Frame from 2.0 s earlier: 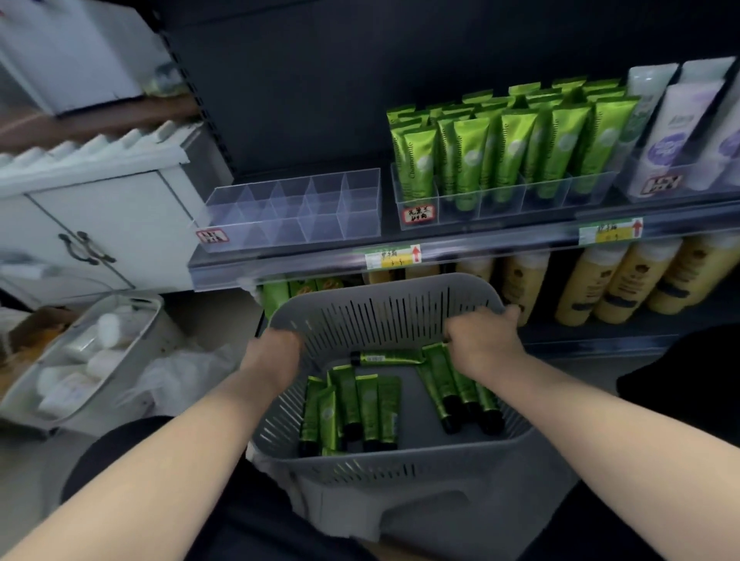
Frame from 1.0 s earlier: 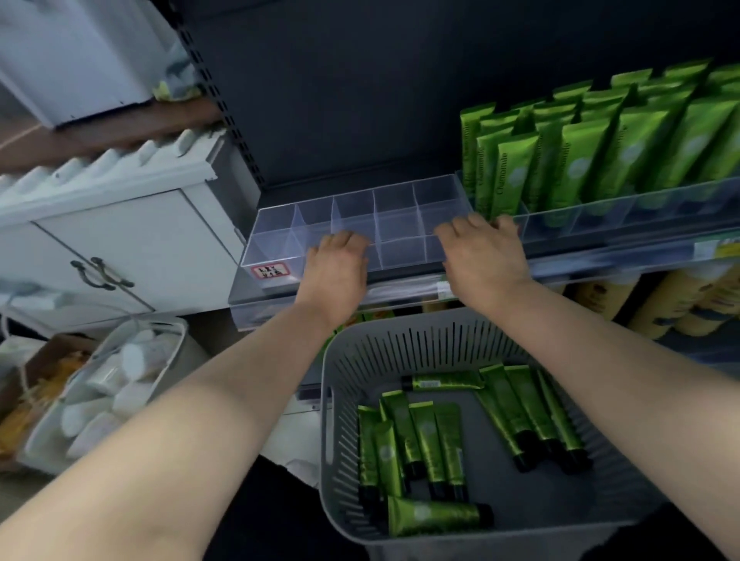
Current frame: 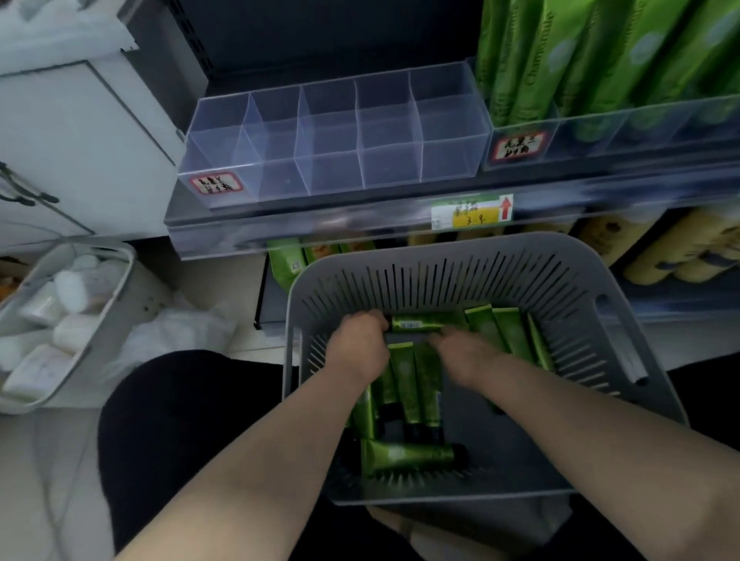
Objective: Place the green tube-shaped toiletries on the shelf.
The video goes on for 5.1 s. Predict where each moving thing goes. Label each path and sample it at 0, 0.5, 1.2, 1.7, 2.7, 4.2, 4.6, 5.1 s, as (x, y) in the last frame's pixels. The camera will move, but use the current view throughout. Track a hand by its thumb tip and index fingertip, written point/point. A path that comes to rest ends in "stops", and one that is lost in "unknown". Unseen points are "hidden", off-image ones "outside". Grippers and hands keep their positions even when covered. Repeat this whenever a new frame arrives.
green tube with black cap: (430, 387) (430, 387) (409, 389) (416, 395) outside (419, 41) stops
green tube with black cap: (406, 387) (409, 389) (470, 365) (467, 361) (492, 51) (445, 51) stops
left hand: (371, 336)/(382, 317) (377, 336)/(386, 319) (387, 362)/(395, 338) (407, 350)/(410, 355) outside (379, 29)/outside (393, 213)/(418, 195) (370, 350)/(383, 330)
right hand: (455, 359)/(429, 336) (411, 354)/(425, 330) (463, 328)/(452, 327) (460, 329)/(450, 327) outside outside (470, 216)/(452, 199) (443, 393)/(427, 390)

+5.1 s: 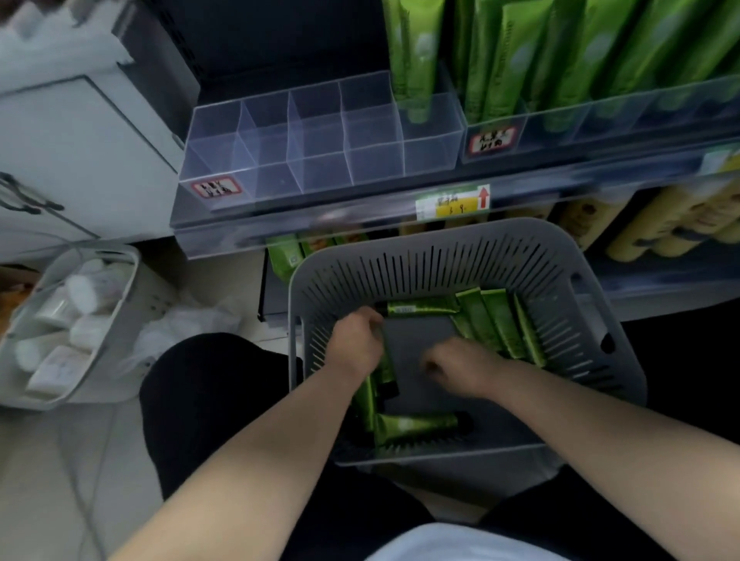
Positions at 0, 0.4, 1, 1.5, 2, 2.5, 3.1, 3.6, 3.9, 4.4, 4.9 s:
green tube with black cap: (367, 405) (367, 405) (370, 400) (388, 389) (359, 93) outside outside stops
green tube with black cap: (422, 427) (396, 427) (430, 369) (435, 354) (447, 172) (432, 64) outside (362, 75) (358, 82) stops
left hand: (367, 334)/(378, 316) (362, 327)/(367, 312) (350, 356)/(357, 339) (382, 338)/(385, 338) (301, 50)/(319, 53) outside (305, 0)/outside (286, 40)/(304, 5) (283, 48)/(298, 9) (329, 138)/(353, 106) (408, 280)/(425, 262)
right hand: (435, 370)/(421, 368) (405, 430)/(388, 412) (419, 358)/(417, 351) (429, 328)/(420, 324) (451, 106)/(436, 99) outside outside (362, 5)/outside outside (423, 108)/(406, 100) (498, 280)/(470, 264)

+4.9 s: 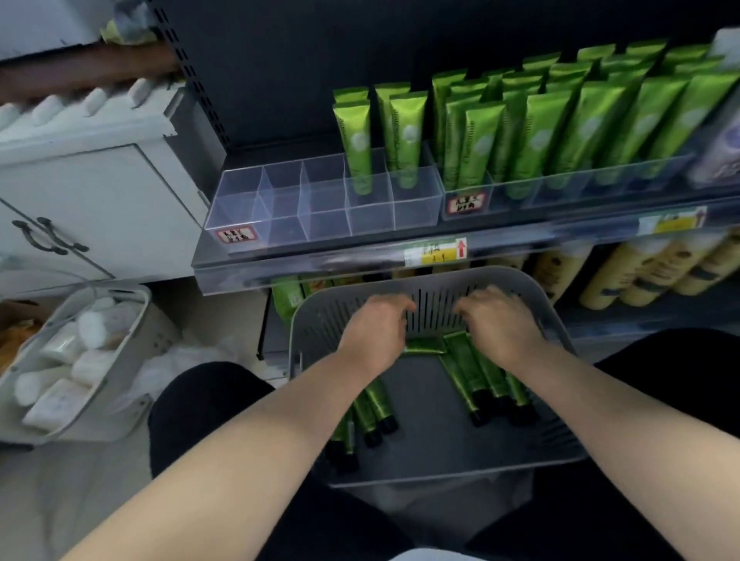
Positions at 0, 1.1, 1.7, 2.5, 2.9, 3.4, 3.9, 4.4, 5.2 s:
green tube with black cap: (468, 370) (468, 370) (468, 370) (439, 412) (416, 368) (310, 175) (304, 126) (300, 143) (300, 143)
green tube with black cap: (495, 379) (464, 424) (469, 421) (461, 377) (446, 353) (416, 215) (382, 169) (346, 128) (322, 156)
left hand: (398, 318)/(413, 302) (377, 379)/(391, 368) (384, 380)/(395, 373) (421, 376)/(416, 380) (400, 333)/(407, 333) (254, 130)/(268, 124) (276, 84)/(298, 87) (277, 98)/(278, 76) (267, 144)/(282, 131)
right hand: (477, 320)/(453, 306) (446, 384)/(425, 370) (473, 381)/(445, 371) (453, 348)/(452, 342) (441, 324)/(436, 319) (415, 164)/(405, 158) (377, 112)/(367, 107) (335, 61)/(324, 59) (306, 100)/(296, 96)

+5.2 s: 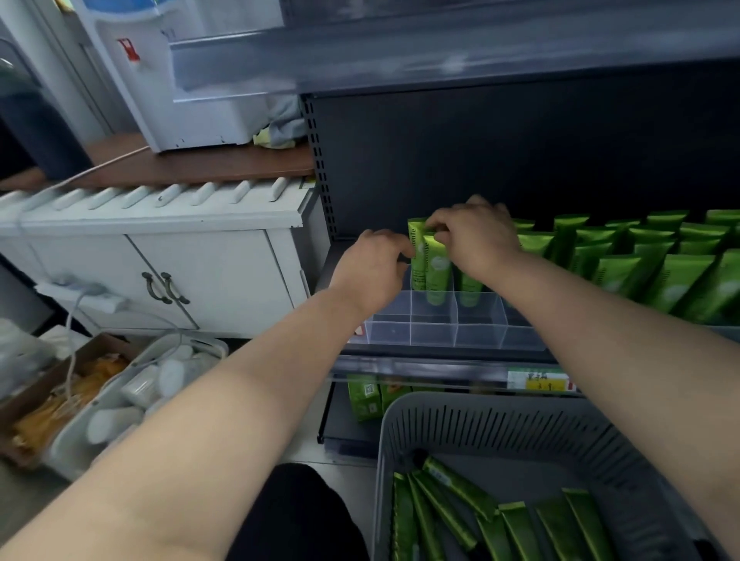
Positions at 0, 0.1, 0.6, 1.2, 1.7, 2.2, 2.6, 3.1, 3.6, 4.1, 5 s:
green tube with black cap: (495, 539) (495, 539) (495, 539) (495, 539) (495, 539) outside (515, 536) (480, 409) (396, 247) (390, 255) (383, 246)
green tube with black cap: (521, 533) (521, 533) (521, 533) (521, 533) outside outside (543, 537) (529, 430) (481, 318) (473, 311) (397, 259)
left hand: (398, 260)/(411, 248) (401, 263)/(413, 250) (421, 322)/(443, 311) (472, 491)/(484, 486) (455, 520)/(465, 514) (480, 522)/(484, 500) (490, 486)/(494, 492) (446, 355)/(450, 358) (359, 200)/(369, 193) (367, 224)/(382, 220) (347, 270)/(361, 260)
right hand: (438, 227)/(427, 220) (441, 228)/(430, 221) (492, 315)/(481, 303) (564, 506)/(545, 501) (535, 524)/(514, 498) (540, 515)/(529, 508) (547, 494)/(526, 485) (543, 392)/(522, 382) (495, 263)/(476, 259) (482, 262)/(466, 260) (399, 223)/(384, 215)

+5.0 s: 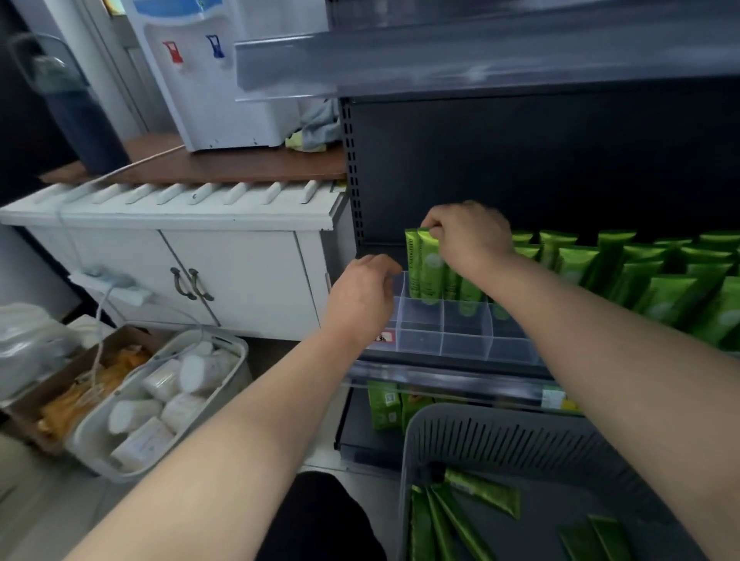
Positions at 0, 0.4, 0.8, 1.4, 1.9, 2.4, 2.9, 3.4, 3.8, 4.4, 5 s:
green tube with black cap: (580, 545) (580, 545) (580, 545) (580, 545) outside outside outside outside outside (535, 552) (439, 307)
green tube with black cap: (612, 539) (612, 539) (612, 539) (612, 539) (608, 538) outside outside outside outside (559, 548) (503, 350)
left hand: (382, 276)/(396, 266) (394, 280)/(408, 271) (434, 314)/(452, 303) (507, 470)/(520, 459) (505, 539)/(519, 525) (491, 540)/(505, 527) (501, 541)/(514, 531) (541, 548)/(532, 523) (538, 545)/(525, 515) (505, 492)/(515, 497) (401, 253)/(413, 246)
right hand: (437, 231)/(422, 222) (438, 243)/(425, 225) (487, 303)/(470, 289) (609, 493)/(582, 469) outside/(590, 538) (575, 542)/(564, 507) (561, 538)/(556, 528) (630, 538)/(604, 525) (627, 539)/(600, 524) (578, 516)/(552, 502) (527, 301)/(503, 291)

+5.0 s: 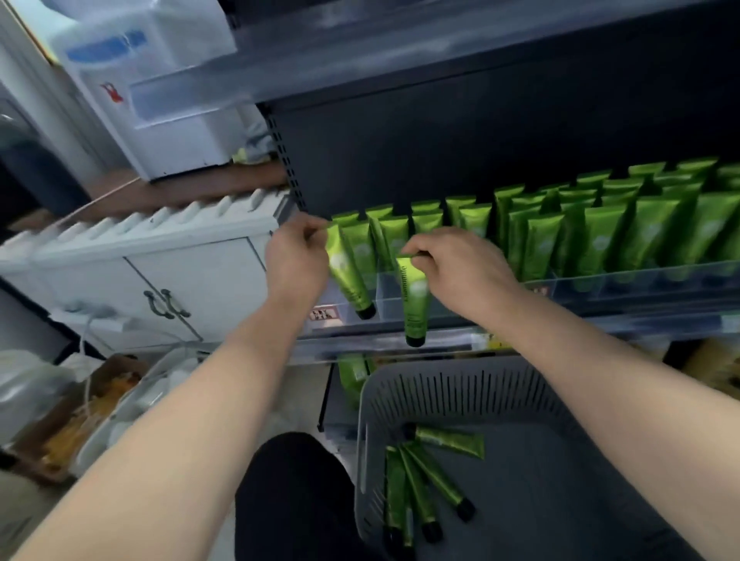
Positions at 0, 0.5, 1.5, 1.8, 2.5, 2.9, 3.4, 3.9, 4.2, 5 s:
green tube with black cap: (349, 272) (318, 237) (306, 232) stops
green tube with black cap: (414, 301) (373, 260) (319, 253) (324, 255) stops
green tube with black cap: (438, 480) (438, 480) (438, 480) (438, 480) (438, 480) (438, 480) (479, 507) (494, 500) (505, 503) (482, 367)
green tube with black cap: (420, 493) (420, 493) (420, 493) (420, 493) (420, 493) (424, 515) (427, 492) (456, 482) (446, 469) (450, 381)
left hand: (314, 233)/(325, 226) (291, 216)/(305, 201) (280, 267)/(291, 255) (291, 268)/(301, 256) (416, 390)/(425, 378) (410, 456)/(414, 465) (431, 480)/(427, 475) (458, 490)/(442, 454) (447, 474)/(436, 443) (445, 364)/(454, 351)
right hand: (415, 253)/(399, 249) (372, 213)/(359, 210) (311, 219)/(299, 219) (316, 222)/(303, 213) (473, 410)/(453, 407) (451, 458)/(443, 460) (466, 497)/(473, 463) (498, 504)/(489, 455) (498, 501)/(489, 457) (491, 335)/(484, 333)

